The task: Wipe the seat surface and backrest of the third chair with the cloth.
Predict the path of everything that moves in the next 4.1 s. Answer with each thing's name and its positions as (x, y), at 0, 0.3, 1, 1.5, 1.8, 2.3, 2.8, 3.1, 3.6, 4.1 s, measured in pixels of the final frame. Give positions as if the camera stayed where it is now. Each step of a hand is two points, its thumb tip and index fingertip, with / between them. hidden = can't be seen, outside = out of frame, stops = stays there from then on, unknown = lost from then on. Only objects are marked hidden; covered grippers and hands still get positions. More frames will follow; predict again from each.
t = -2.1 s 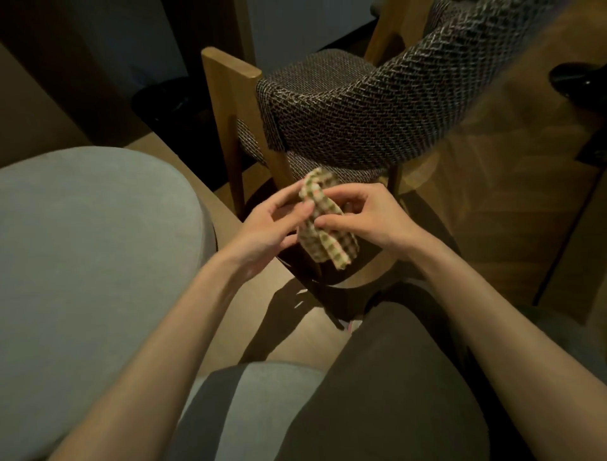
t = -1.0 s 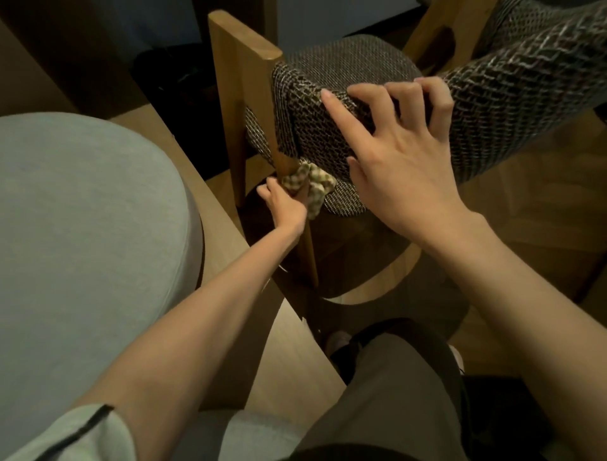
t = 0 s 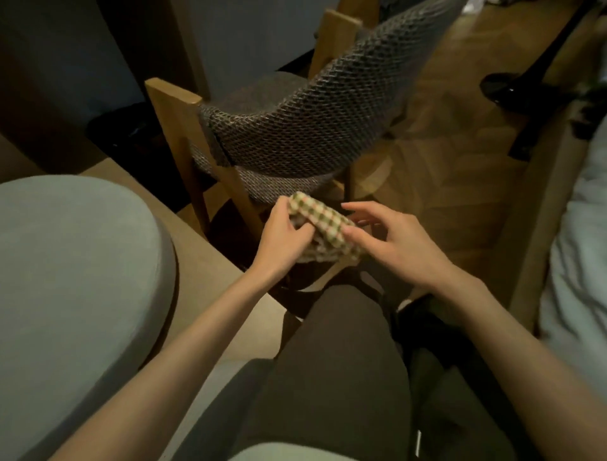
green and cream checkered cloth: (322, 227) (419, 214) (573, 55) outside outside outside outside outside outside outside
left hand: (312, 217)/(307, 203) (405, 203)/(395, 192) (552, 37)/(532, 51) outside outside outside outside outside outside outside
right hand: (342, 231)/(338, 204) (448, 217)/(445, 208) outside outside outside outside outside outside outside outside

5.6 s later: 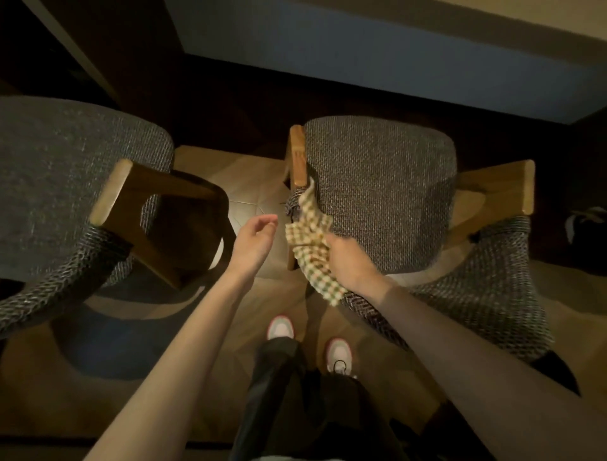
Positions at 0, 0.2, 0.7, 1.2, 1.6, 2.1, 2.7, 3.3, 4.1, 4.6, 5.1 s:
green and cream checkered cloth: (312, 246) (367, 273) (363, 292) (537, 342) (531, 345) (502, 352) (508, 301) (517, 299) (506, 275) (489, 267) (529, 194)
left hand: (271, 219)/(277, 215) (305, 234)/(304, 220) (318, 253)/(311, 233) (414, 304)/(380, 277) (446, 325)/(386, 300) (440, 316)/(380, 300) (477, 328)/(431, 338) (506, 319)/(470, 356) (511, 317)/(470, 354) (511, 320)/(480, 358) (535, 290)/(510, 294)
right hand: (337, 248)/(324, 240) (407, 295)/(394, 304) (385, 302)/(368, 297) (563, 347)/(574, 374) (509, 354)/(476, 335) (504, 344)/(486, 328) (524, 302)/(508, 292) (518, 296)/(506, 295) (517, 275)/(499, 270) (495, 277)/(480, 279) (545, 198)/(520, 196)

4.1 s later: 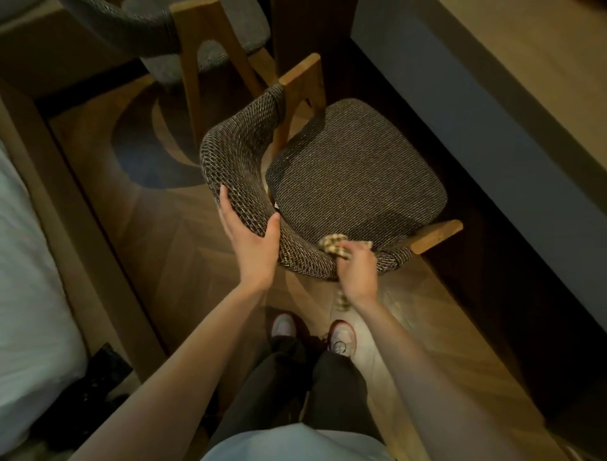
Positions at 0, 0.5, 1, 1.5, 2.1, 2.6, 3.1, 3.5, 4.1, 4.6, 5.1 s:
green and cream checkered cloth: (338, 250) (337, 243) (421, 226) (449, 224) (434, 231) (449, 220) (434, 225) (431, 223) (461, 195) (419, 129) (371, 162)
left hand: (277, 213)/(222, 186) (275, 213)/(223, 192) (333, 258)/(319, 253) (382, 263)/(370, 241) (388, 267)/(375, 243) (418, 256)/(401, 228) (446, 227)/(437, 221) (451, 225)/(438, 223) (407, 208)/(409, 201) (370, 162)/(357, 146) (349, 179)/(333, 168)
right hand: (343, 257)/(337, 244) (332, 250)/(323, 245) (430, 239)/(414, 223) (456, 238)/(434, 218) (437, 240)/(423, 227) (452, 227)/(447, 217) (450, 221)/(432, 220) (456, 215)/(434, 216) (477, 174)/(457, 177) (427, 108)/(412, 115) (366, 182)/(355, 172)

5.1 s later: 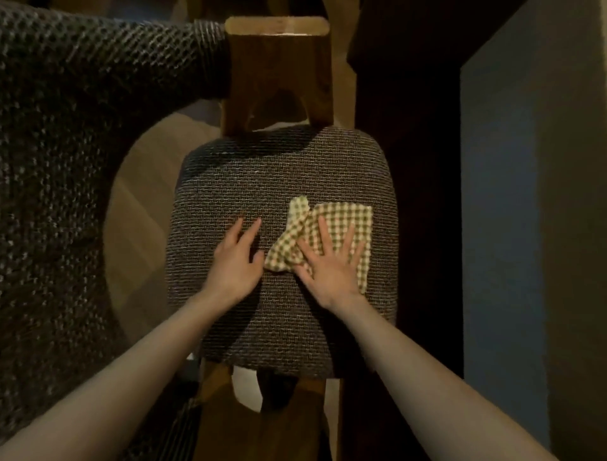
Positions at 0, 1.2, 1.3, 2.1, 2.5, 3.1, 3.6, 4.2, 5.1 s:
green and cream checkered cloth: (324, 240) (310, 229) (333, 167) (345, 154) (217, 201) (179, 209) (264, 188) (257, 241) (375, 276)
left hand: (262, 247)/(258, 214) (255, 227)/(248, 192) (255, 219)/(247, 185) (241, 256)/(226, 220) (211, 273)/(197, 240) (212, 292)/(196, 253) (207, 282)/(206, 246) (222, 292)/(218, 259) (259, 296)/(261, 261)
right hand: (293, 264)/(297, 237) (307, 235)/(303, 218) (337, 186)/(345, 164) (341, 163)/(342, 171) (209, 220)/(202, 207) (177, 220)/(175, 213) (263, 212)/(261, 198) (258, 266)/(253, 246) (370, 297)/(376, 265)

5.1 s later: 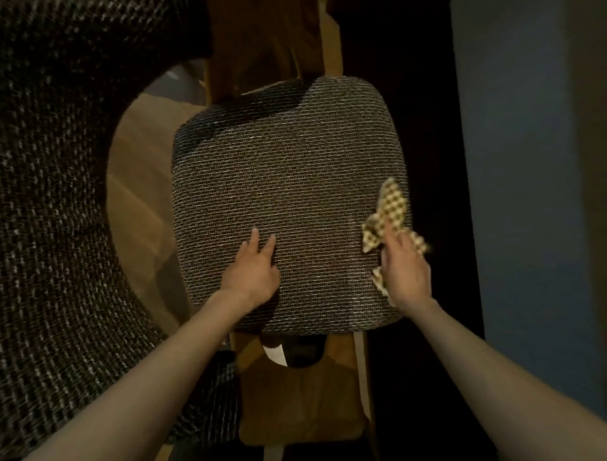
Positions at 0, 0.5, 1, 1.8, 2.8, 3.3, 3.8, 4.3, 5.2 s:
green and cream checkered cloth: (390, 228) (339, 261) (314, 256) (237, 226) (202, 230) (291, 307) (271, 295) (297, 294) (231, 132)
left hand: (276, 263)/(272, 229) (257, 276)/(261, 242) (231, 285)/(233, 257) (189, 309)/(174, 286) (181, 392)/(166, 376) (240, 449)/(216, 376) outside/(227, 374) (279, 422)/(271, 367) outside
right hand: (388, 249)/(389, 217) (351, 277)/(333, 249) (314, 250)/(315, 255) (226, 260)/(212, 245) (184, 204)/(177, 196) (301, 317)/(278, 320) (268, 306)/(254, 299) (287, 308)/(273, 298) (251, 117)/(242, 95)

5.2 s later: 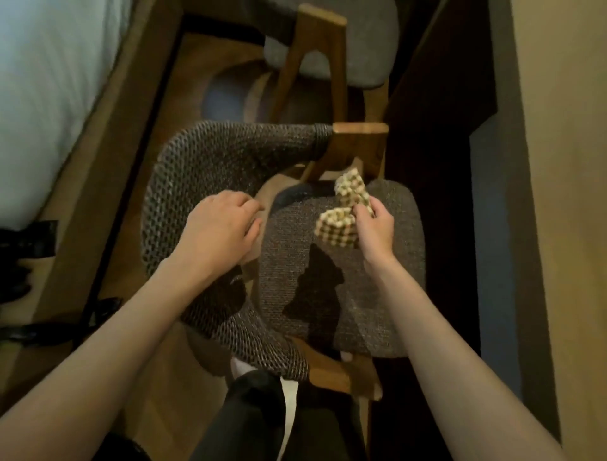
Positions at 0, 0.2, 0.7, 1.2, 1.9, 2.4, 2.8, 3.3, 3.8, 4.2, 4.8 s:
green and cream checkered cloth: (344, 210) (287, 147) (312, 141) (270, 138) (268, 165) (238, 193) (229, 201) (274, 157) (278, 140) (209, 172) (214, 184)
left hand: (261, 217)/(261, 205) (232, 187)/(232, 166) (217, 179)/(220, 141) (213, 179)/(215, 136) (199, 172)/(185, 128) (194, 170)/(183, 130) (195, 170)/(184, 131) (195, 169)/(183, 129) (193, 166)/(183, 128) (180, 158)/(183, 129) (178, 157)/(181, 131)
right hand: (357, 206)/(352, 195) (293, 141)/(295, 127) (323, 139)/(323, 121) (263, 165)/(257, 147) (259, 185)/(258, 172) (228, 202)/(226, 197) (230, 203)/(231, 201) (274, 158)/(282, 153) (274, 145)/(280, 140) (202, 184)/(197, 179) (203, 188)/(199, 187)

